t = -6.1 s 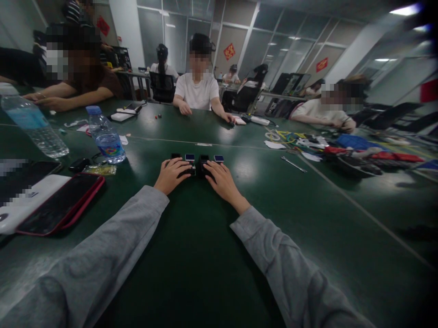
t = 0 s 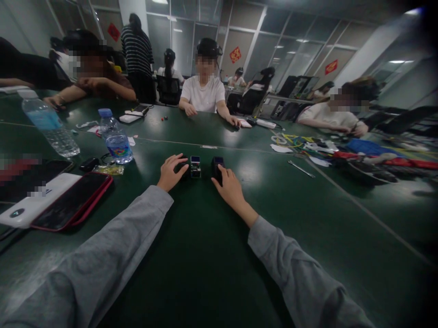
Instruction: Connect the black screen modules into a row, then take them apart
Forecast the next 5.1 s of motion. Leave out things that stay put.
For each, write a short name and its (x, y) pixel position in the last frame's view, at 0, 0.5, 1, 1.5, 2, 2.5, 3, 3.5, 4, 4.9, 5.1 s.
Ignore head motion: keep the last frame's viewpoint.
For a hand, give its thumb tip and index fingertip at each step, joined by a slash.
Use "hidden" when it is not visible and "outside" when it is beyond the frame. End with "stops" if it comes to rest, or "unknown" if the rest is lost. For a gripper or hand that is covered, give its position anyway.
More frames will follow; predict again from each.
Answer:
left hand: (187, 166)/(187, 160) (200, 178)/(200, 168) (205, 178)/(207, 170) (173, 160)/(172, 154) (182, 163)/(179, 157) (185, 164)/(182, 156) (183, 162)/(181, 156) (201, 180)/(202, 167) (201, 177)/(203, 169) (203, 178)/(203, 167) (194, 165)/(193, 159)

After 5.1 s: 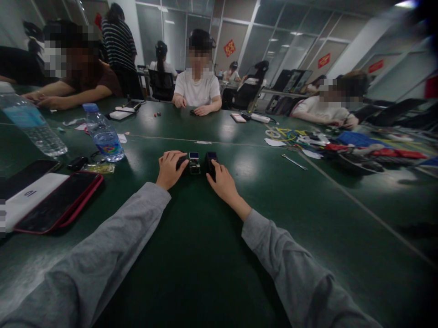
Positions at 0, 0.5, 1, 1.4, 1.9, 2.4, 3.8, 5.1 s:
left hand: (187, 161)/(186, 156) (176, 159)/(177, 153) (177, 157)/(178, 152) (195, 174)/(197, 165) (195, 174)/(199, 165) (197, 173)/(198, 163) (169, 157)/(175, 152) (171, 158)/(173, 152)
right hand: (209, 174)/(213, 161) (209, 174)/(213, 161) (208, 174)/(215, 156) (210, 175)/(213, 159) (210, 175)/(213, 159) (210, 175)/(213, 159) (175, 178)/(174, 162) (175, 174)/(173, 163)

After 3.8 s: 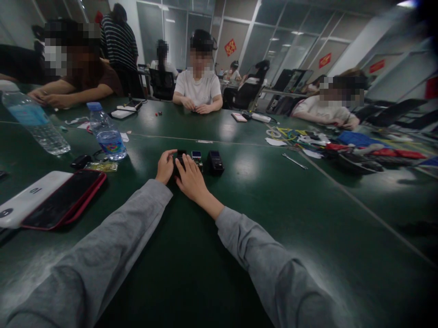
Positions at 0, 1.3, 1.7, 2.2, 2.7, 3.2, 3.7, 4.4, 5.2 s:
black plastic module case: (216, 163) (216, 163) (216, 163) (214, 162) (234, 155) (229, 162) stops
left hand: (171, 156)/(176, 151) (173, 156)/(175, 151) (174, 156)/(176, 151) (177, 156)/(179, 151) (181, 155)/(180, 153) (188, 161)/(184, 153) (194, 171)/(190, 157) (197, 173)/(200, 163) (189, 162)/(190, 159)
right hand: (177, 176)/(176, 160) (177, 173)/(175, 162) (195, 163)/(192, 155) (211, 168)/(215, 156) (231, 161)/(236, 150) (224, 164)/(225, 155) (212, 171)/(211, 164) (213, 172)/(210, 166) (228, 169)/(224, 158)

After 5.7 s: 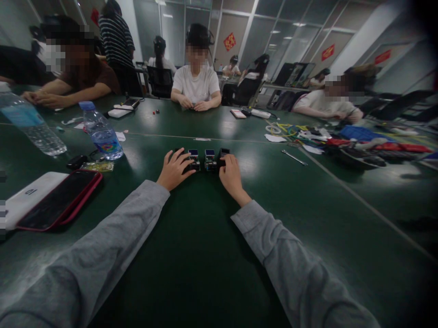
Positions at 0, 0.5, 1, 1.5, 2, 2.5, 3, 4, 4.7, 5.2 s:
black plastic module case: (224, 159) (221, 161) (221, 160) (221, 160) (221, 160) (220, 161) (218, 160) (219, 161) (241, 167) (286, 197)
left hand: (193, 170)/(194, 161) (193, 170)/(194, 163) (193, 169)/(194, 161) (192, 170)/(195, 162) (192, 170)/(195, 162) (192, 171)/(191, 159) (191, 171)/(193, 162) (189, 163)/(187, 157) (186, 160)/(185, 157) (185, 160)/(185, 157)
right hand: (225, 168)/(219, 161) (223, 165)/(219, 161) (209, 167)/(210, 163) (208, 168)/(208, 164) (209, 167)/(207, 161) (220, 163)/(221, 155) (216, 163)/(216, 156) (221, 160)/(224, 156) (241, 169)/(248, 161) unknown

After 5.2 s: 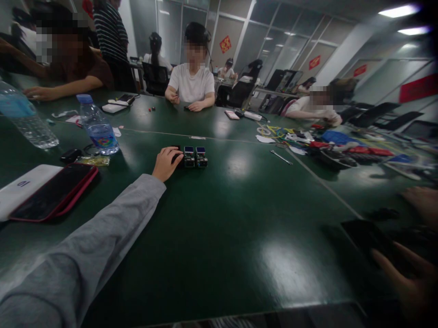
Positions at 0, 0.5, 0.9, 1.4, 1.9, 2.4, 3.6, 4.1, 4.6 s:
black plastic module case: (272, 188) (355, 241) (355, 241) (355, 241) (355, 241) (355, 241) (355, 241) (346, 222) (341, 211)
green circuit board with screen: (201, 157) (201, 157) (201, 157) (207, 161) (206, 162) (211, 161) hidden hidden (348, 210)

